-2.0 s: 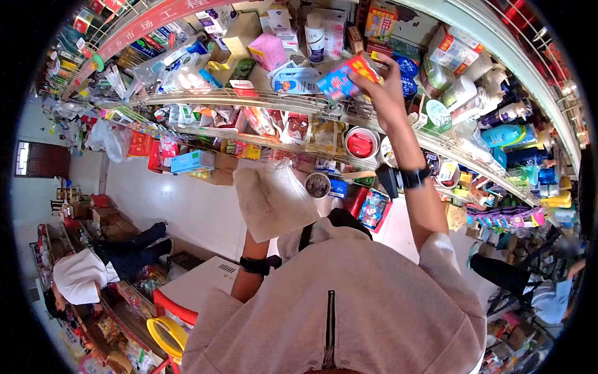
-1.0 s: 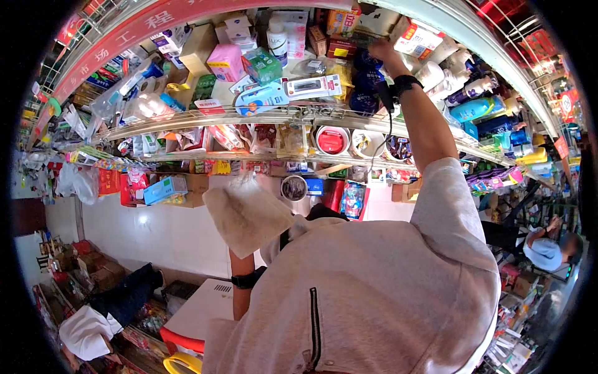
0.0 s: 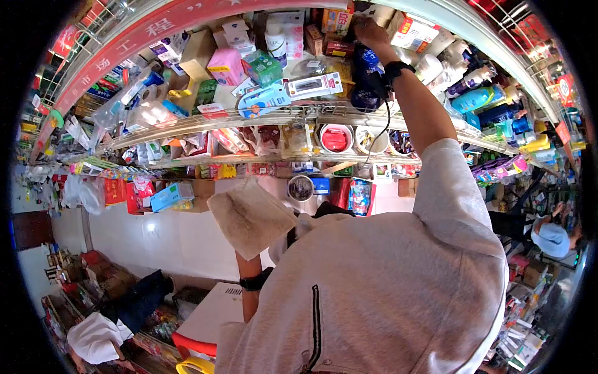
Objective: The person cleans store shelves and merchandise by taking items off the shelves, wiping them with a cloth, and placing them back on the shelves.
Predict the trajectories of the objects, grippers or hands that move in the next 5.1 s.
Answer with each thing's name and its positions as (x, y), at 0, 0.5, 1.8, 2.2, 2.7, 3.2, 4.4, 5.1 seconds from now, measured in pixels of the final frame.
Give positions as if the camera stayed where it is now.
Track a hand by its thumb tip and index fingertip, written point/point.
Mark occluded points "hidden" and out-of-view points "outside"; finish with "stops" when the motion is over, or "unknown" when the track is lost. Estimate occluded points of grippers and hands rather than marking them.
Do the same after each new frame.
folded gray cloth: (249, 217) (253, 198) (273, 175) (266, 177) (277, 184) (267, 191) (261, 185) (268, 197)
green soap pack with red and blue label: hidden (378, 42) (287, 165) (293, 182) (289, 175) (283, 185) (281, 211) (275, 189)
left hand: (254, 238)/(248, 230) (254, 218)/(251, 211) (258, 158)/(262, 149) (255, 160)/(265, 155) (263, 167)/(271, 156) (241, 173)/(263, 158) (269, 178)/(274, 165) (270, 180)/(287, 172)
right hand: (354, 28)/(364, 18) (393, 48)/(406, 35) (276, 175)/(288, 149) (306, 158)/(292, 161) (286, 176)/(297, 155) (285, 191)/(293, 162) (287, 222)/(274, 192) (274, 208)/(277, 165)

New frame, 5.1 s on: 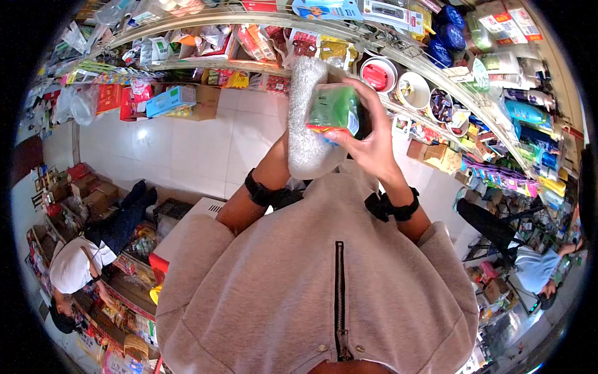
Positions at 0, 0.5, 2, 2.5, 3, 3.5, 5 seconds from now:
folded gray cloth: (306, 117) (307, 108) (286, 111) (272, 123) (268, 130) stops
green soap pack with red and blue label: outside outside outside outside outside outside (470, 11)
green soap pack with red and blue label: (334, 110) (340, 110) (458, 55) outside outside outside hidden
left hand: (315, 97)/(338, 94) (307, 80)/(339, 78) (301, 121)/(293, 103) (282, 147)/(276, 132) (279, 152)/(268, 136) (280, 155)/(270, 139) (275, 154)/(268, 140)
right hand: (324, 133)/(346, 81) (338, 106)/(348, 78) (460, 55)/(477, 49) outside/(493, 2) outside (453, 3)/(454, 1) (496, 17)/(487, 13)

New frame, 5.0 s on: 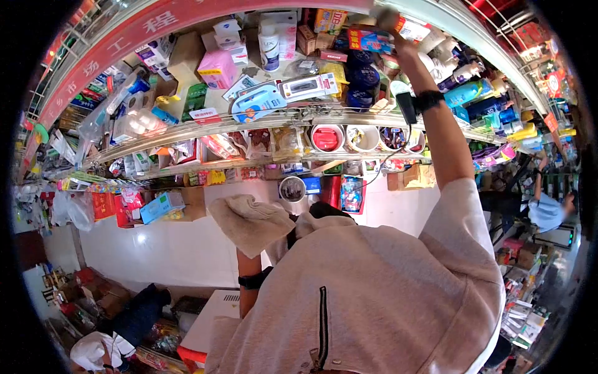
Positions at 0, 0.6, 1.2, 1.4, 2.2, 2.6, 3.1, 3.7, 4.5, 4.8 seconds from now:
folded gray cloth: (250, 223) (252, 228) (252, 231) (249, 233) (233, 245) (238, 230) (247, 230) hidden hidden (301, 215)
green soap pack with red and blue label: (370, 40) (361, 31) (357, 33) (357, 33) (357, 33) (357, 33) (360, 33) (349, 40) stops
left hand: (258, 237)/(250, 228) (262, 243)/(252, 234) (261, 244)/(252, 236) (259, 244)/(251, 236) (243, 258)/(231, 253) (244, 243)/(237, 235) (254, 243)/(245, 235) unknown
right hand: (390, 31)/(384, 32) (356, 41)/(351, 41) (351, 53)/(350, 49) (328, 58)/(333, 57) (255, 98)/(253, 91) (372, 74)/(366, 66) (345, 44)/(355, 32) (339, 15)/(358, 4) (342, 114)/(339, 102) (328, 190)/(312, 171)

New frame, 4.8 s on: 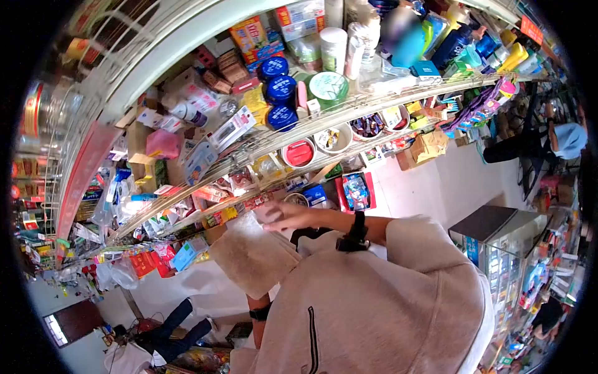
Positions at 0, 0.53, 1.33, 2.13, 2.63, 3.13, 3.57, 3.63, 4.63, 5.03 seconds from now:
folded gray cloth: (253, 254) (296, 269) (341, 325) (444, 257) (456, 223) (429, 207) (391, 207) (386, 209) (353, 221) (358, 221)
blue and pink Oreo box: hidden hidden hidden hidden hidden hidden hidden hidden (289, 122) (348, 204)
right hand: (267, 227)/(262, 207) (299, 250)/(289, 249) (342, 312)/(331, 309) (455, 238)/(443, 239) (461, 217)/(451, 218) (437, 205)/(429, 204) (402, 206)/(393, 204) (397, 208)/(389, 206) (365, 222)/(358, 218) (357, 229)/(356, 220)

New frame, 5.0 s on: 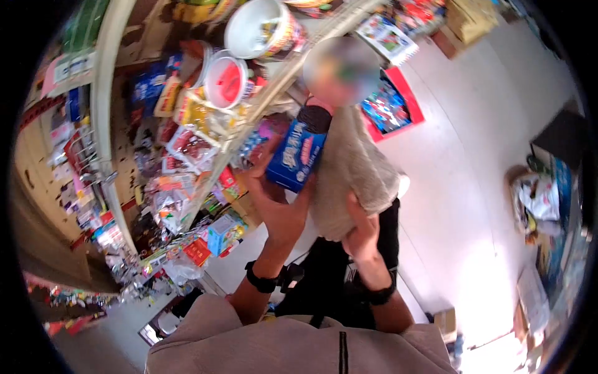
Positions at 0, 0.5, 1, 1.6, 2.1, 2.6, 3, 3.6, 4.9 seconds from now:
folded gray cloth: (353, 173) (392, 196) (379, 178) (374, 194) (376, 201) (379, 170) (359, 201) (395, 186) (347, 212)
blue and pink Oreo box: (301, 145) (356, 167) (344, 168) (347, 150) (353, 155) (346, 206) (318, 181) (328, 184) (230, 136)
left hand: (312, 175)/(269, 154) (357, 198)/(352, 170) (365, 209)/(356, 171) (352, 195)/(346, 160) (357, 208)/(356, 164) (347, 228)/(370, 191) (338, 202)/(313, 149) (310, 201)/(296, 151) (274, 172)/(244, 142)
right hand: (349, 195)/(355, 169) (388, 201)/(391, 180) (369, 202)/(366, 183) (369, 214)/(369, 193) (371, 213)/(369, 193) (365, 198)/(373, 173) (360, 231)/(362, 206) (414, 194)/(404, 178) (351, 236)/(359, 212)

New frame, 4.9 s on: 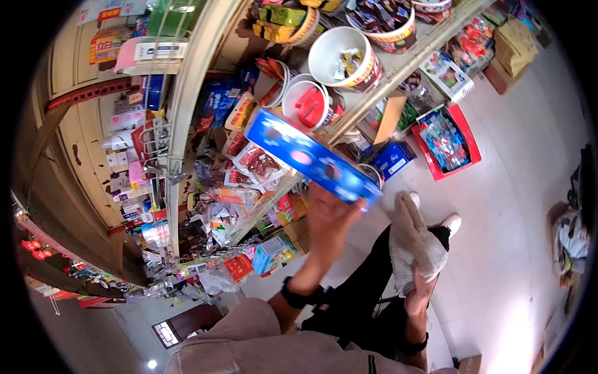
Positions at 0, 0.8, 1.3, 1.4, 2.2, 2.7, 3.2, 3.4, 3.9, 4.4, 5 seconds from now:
folded gray cloth: (415, 245) (422, 244) (420, 244) (420, 243) (413, 243) (411, 238) (407, 234) (402, 232) (381, 188) (398, 243) (427, 206)
blue and pink Oreo box: (313, 159) (246, 58) (264, 48) (264, 48) (269, 49) (276, 52) stops
blue and brown Oreo box: (214, 101) (214, 101) (214, 101) (214, 101) (214, 101) (214, 101) (217, 95) (208, 103) (347, 195) (372, 207) (387, 218)
left hand: (362, 199)/(334, 167) (221, 61)/(201, 59) (214, 75)/(209, 78) (213, 81)/(208, 81) (247, 43)/(237, 39) (222, 96)/(204, 84) (214, 106)/(200, 94) (212, 116)/(197, 107) (350, 208)/(338, 176) (373, 206)/(372, 178) (387, 224)/(386, 189)
right hand: (417, 268)/(425, 246) (432, 257)/(435, 246) (429, 256)/(433, 246) (428, 255)/(432, 245) (420, 255)/(424, 247) (420, 250)/(425, 241) (415, 245)/(420, 235) (407, 242)/(413, 232) (373, 218)/(376, 199) (385, 248)/(386, 230) (412, 221)/(411, 203)

